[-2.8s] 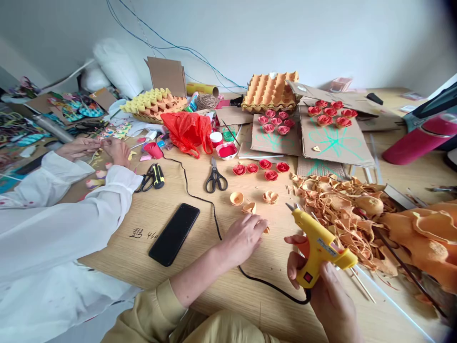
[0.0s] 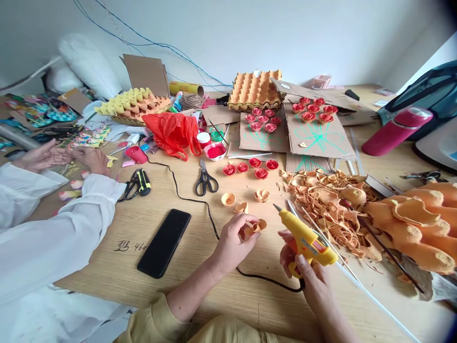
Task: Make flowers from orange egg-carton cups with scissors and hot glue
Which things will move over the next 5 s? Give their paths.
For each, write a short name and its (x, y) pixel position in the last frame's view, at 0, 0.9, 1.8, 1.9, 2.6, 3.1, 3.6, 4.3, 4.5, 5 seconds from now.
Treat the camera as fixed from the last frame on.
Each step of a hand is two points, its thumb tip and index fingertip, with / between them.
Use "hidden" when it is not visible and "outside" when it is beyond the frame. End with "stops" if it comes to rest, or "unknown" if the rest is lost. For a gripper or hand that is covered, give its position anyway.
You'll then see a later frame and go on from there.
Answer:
yellow hot glue gun: (306, 241) (272, 221) (265, 232) (263, 232) (297, 257) (292, 258) (291, 261) (288, 265) stops
orange egg-carton flower piece: (253, 229) (247, 239) (243, 236) (243, 236) (245, 223) (249, 227) stops
left hand: (256, 233)/(259, 227) (245, 239)/(255, 235) (241, 237)/(248, 235) (242, 238)/(249, 236) (246, 227)/(249, 221) (248, 230)/(253, 225) (246, 232)/(253, 226) stops
right hand: (296, 253)/(285, 240) (250, 238)/(256, 226) (251, 243)/(251, 234) (251, 244)/(251, 236) (284, 268)/(274, 262) (281, 270)/(274, 268) (277, 272)/(273, 272) (277, 270)/(277, 275) stops

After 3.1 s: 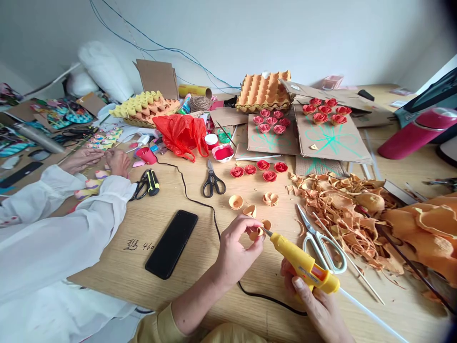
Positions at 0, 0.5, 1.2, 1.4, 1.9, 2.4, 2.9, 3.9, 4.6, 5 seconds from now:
yellow hot glue gun: (303, 266) (303, 269) (299, 273) (299, 274) (299, 277) (301, 277) (302, 279) (316, 275) (305, 239) (306, 238)
orange egg-carton flower piece: (258, 231) (257, 232) (257, 233) (257, 233) (255, 232) (256, 234) (257, 235) (254, 231) (276, 245) (278, 246)
left hand: (257, 234)/(263, 229) (255, 236)/(263, 231) (253, 236)/(263, 231) (253, 237)/(263, 232) (253, 236)/(261, 231) (255, 238)/(262, 234) (258, 239)/(264, 235) (254, 236)/(258, 232) (278, 250)/(276, 248) (277, 255)/(280, 251)
right hand: (292, 278)/(284, 275) (288, 279)/(283, 280) (287, 278)/(288, 283) (287, 279)/(288, 283) (286, 281)/(288, 285) (288, 282)/(291, 288) (288, 283)/(291, 287) (297, 279)/(297, 284) (283, 247)/(286, 242) (287, 246)/(289, 240)

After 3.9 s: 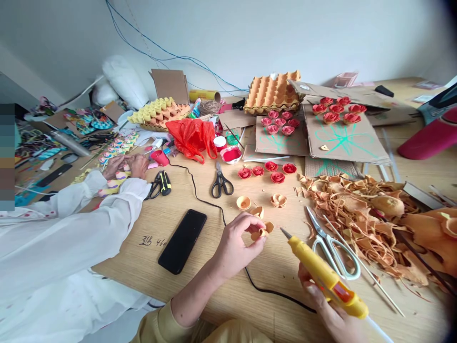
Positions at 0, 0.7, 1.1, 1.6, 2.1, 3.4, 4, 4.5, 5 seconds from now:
yellow hot glue gun: (326, 278) (314, 241) (314, 240) (333, 237) (359, 239) (312, 237) stops
orange egg-carton flower piece: (261, 232) (283, 246) (286, 247) (282, 255) (268, 235) (287, 249) stops
left hand: (261, 236)/(265, 233) (285, 251)/(284, 249) (284, 255)/(287, 252) (277, 259)/(283, 259) (265, 239)/(269, 237) (281, 252)/(287, 248) (280, 249)/(287, 245) (283, 250)/(291, 247) (281, 253)/(291, 246)
right hand: (305, 281)/(305, 286) (291, 248)/(294, 243) (294, 247)/(297, 242) (307, 244)/(314, 238) (334, 238)/(335, 237) (293, 246)/(294, 240) stops

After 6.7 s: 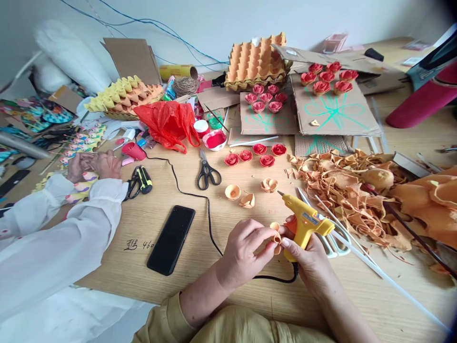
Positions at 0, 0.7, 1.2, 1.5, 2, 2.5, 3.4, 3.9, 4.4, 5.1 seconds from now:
yellow hot glue gun: (306, 221) (308, 225) (297, 249) (294, 249) (302, 226) (304, 225) (307, 225) (304, 225) (315, 240) (306, 242)
orange egg-carton flower piece: (276, 237) (263, 228) (249, 217) (246, 214) (270, 235) (275, 238) (278, 241) (278, 243) (257, 224) (259, 233)
left hand: (273, 240)/(278, 236) (259, 232)/(262, 227) (248, 219)/(247, 216) (245, 216)/(246, 212) (267, 238)/(268, 233) (272, 241)/(275, 236) (273, 244)/(277, 239) (275, 245)/(279, 240) (257, 226)/(259, 220) (257, 234)/(268, 230)
right hand: (282, 238)/(287, 224) (289, 236)/(284, 229) (292, 267)/(276, 255) (291, 267)/(276, 253) (281, 239)/(280, 236) (282, 238)/(282, 234) (284, 240)/(286, 230) (284, 238)/(284, 225) (296, 250)/(281, 239) (284, 253)/(271, 240)

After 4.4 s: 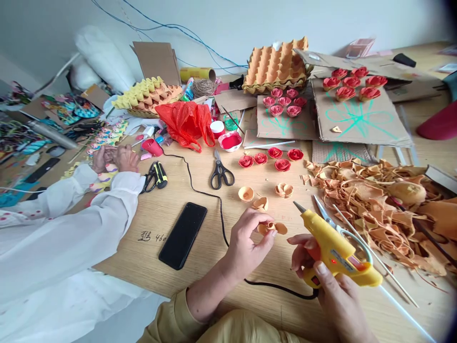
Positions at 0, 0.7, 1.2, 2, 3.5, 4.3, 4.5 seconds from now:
yellow hot glue gun: (334, 251) (324, 252) (322, 260) (310, 262) stops
orange egg-carton flower piece: (271, 228) (273, 237) (271, 223) stops
left hand: (271, 230)/(274, 224) (271, 238)/(283, 235) (263, 228)/(271, 224) (261, 227)/(268, 224) stops
right hand: (312, 258)/(296, 246) (299, 261)/(285, 246) (302, 272)/(294, 267) (295, 272)/(293, 275) (292, 270)/(295, 278) stops

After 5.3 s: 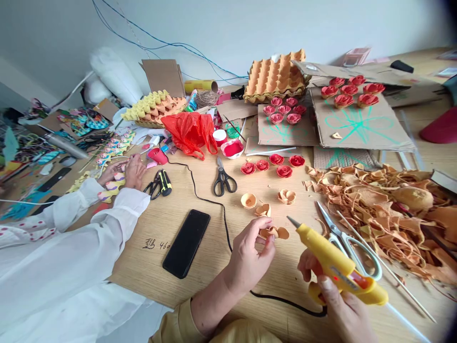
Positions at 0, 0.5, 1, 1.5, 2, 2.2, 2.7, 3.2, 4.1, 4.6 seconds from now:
yellow hot glue gun: (336, 266) (325, 239) (325, 238) (332, 238) (346, 240) (362, 242) (381, 242) (331, 239) stops
orange egg-carton flower piece: (273, 233) (288, 245) (292, 249) (293, 257) (294, 264) (290, 255) (272, 234) (294, 252) (297, 256) (299, 256)
left hand: (268, 236)/(273, 225) (283, 248)/(287, 245) (292, 257)/(294, 253) (288, 259)/(293, 260) (290, 264)/(294, 265) (284, 258)/(288, 258) (269, 239)/(271, 238) (293, 259)/(292, 257) (299, 264)/(295, 254) (296, 265)/(298, 254)
right hand: (317, 274)/(308, 273) (298, 251)/(301, 243) (300, 249)/(302, 242) (302, 251)/(305, 241) (309, 251)/(318, 240) (320, 250)/(331, 242) (346, 240)/(350, 242) (301, 253)/(304, 247) (302, 252)/(305, 240) (305, 251)/(306, 241)

